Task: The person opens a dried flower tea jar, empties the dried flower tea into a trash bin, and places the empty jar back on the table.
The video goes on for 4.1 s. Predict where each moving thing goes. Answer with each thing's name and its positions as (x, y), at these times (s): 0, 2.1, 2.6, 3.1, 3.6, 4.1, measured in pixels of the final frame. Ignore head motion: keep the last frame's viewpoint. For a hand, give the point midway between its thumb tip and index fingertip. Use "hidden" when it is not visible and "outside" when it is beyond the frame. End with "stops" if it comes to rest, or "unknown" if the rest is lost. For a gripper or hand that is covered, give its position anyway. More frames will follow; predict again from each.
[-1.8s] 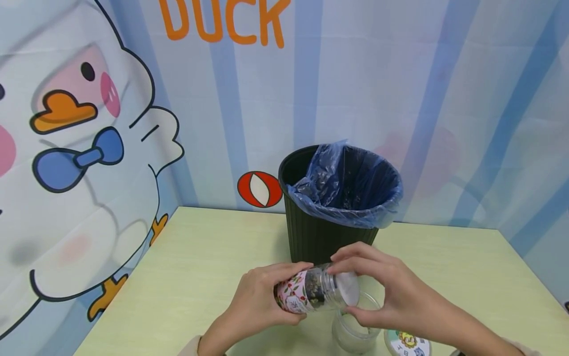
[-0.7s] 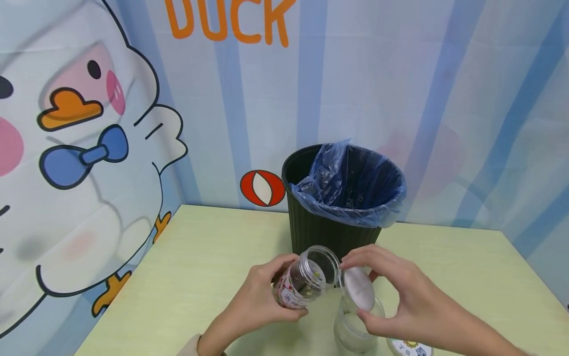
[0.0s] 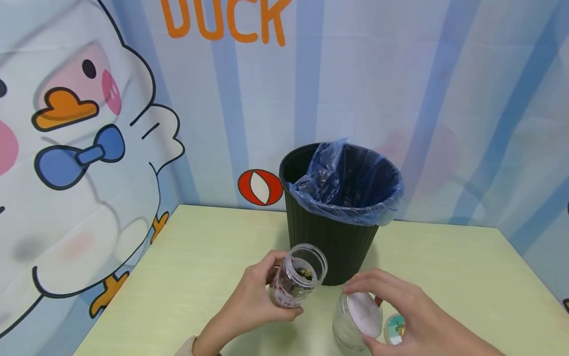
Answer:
clear flower tea jar with floral label: (295, 278) (298, 312) (298, 310) (292, 298) (285, 285) (282, 266)
left hand: (297, 276) (305, 304) (304, 302) (298, 295) (291, 282) (286, 264)
right hand: (343, 301) outside unknown

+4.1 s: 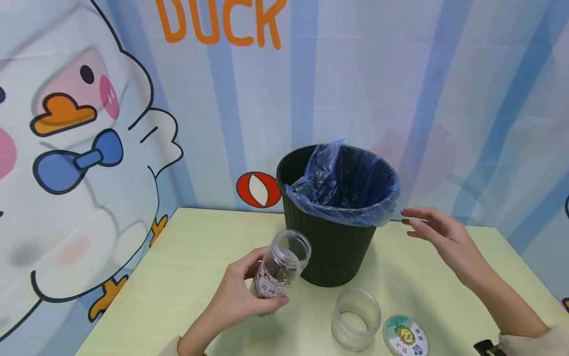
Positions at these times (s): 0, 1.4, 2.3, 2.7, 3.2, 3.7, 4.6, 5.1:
clear flower tea jar with floral label: (280, 267) (295, 178) (307, 164) (311, 163) (315, 165) (316, 169) (322, 168) (323, 169)
left hand: (284, 265) (292, 184) (302, 166) (307, 165) (310, 167) (310, 170) (315, 168) (315, 167)

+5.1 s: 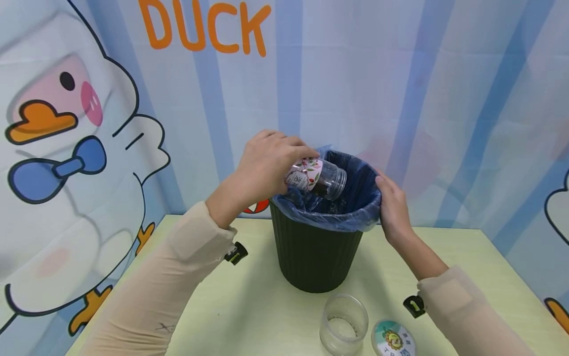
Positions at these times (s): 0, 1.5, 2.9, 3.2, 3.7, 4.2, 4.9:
clear flower tea jar with floral label: (309, 174) (316, 177) (319, 163) (321, 165) (325, 164) (323, 165) (313, 169)
left hand: (301, 172) (312, 162) (327, 156) (330, 160) (335, 165) (331, 165) (309, 154)

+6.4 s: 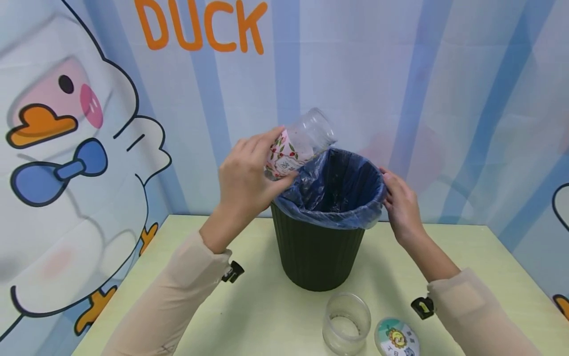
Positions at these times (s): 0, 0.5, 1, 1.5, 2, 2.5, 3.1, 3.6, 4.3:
clear flower tea jar with floral label: (293, 150) (269, 143) (255, 154) (251, 168) (250, 194) (253, 219) (270, 266) (289, 312) (301, 337)
left hand: (289, 153) (268, 152) (257, 164) (253, 175) (253, 196) (257, 218) (274, 262) (293, 302) (301, 327)
right hand: (375, 171) (382, 175) (382, 180) (382, 188) (383, 196) (384, 201) (385, 210) (384, 219) (381, 234)

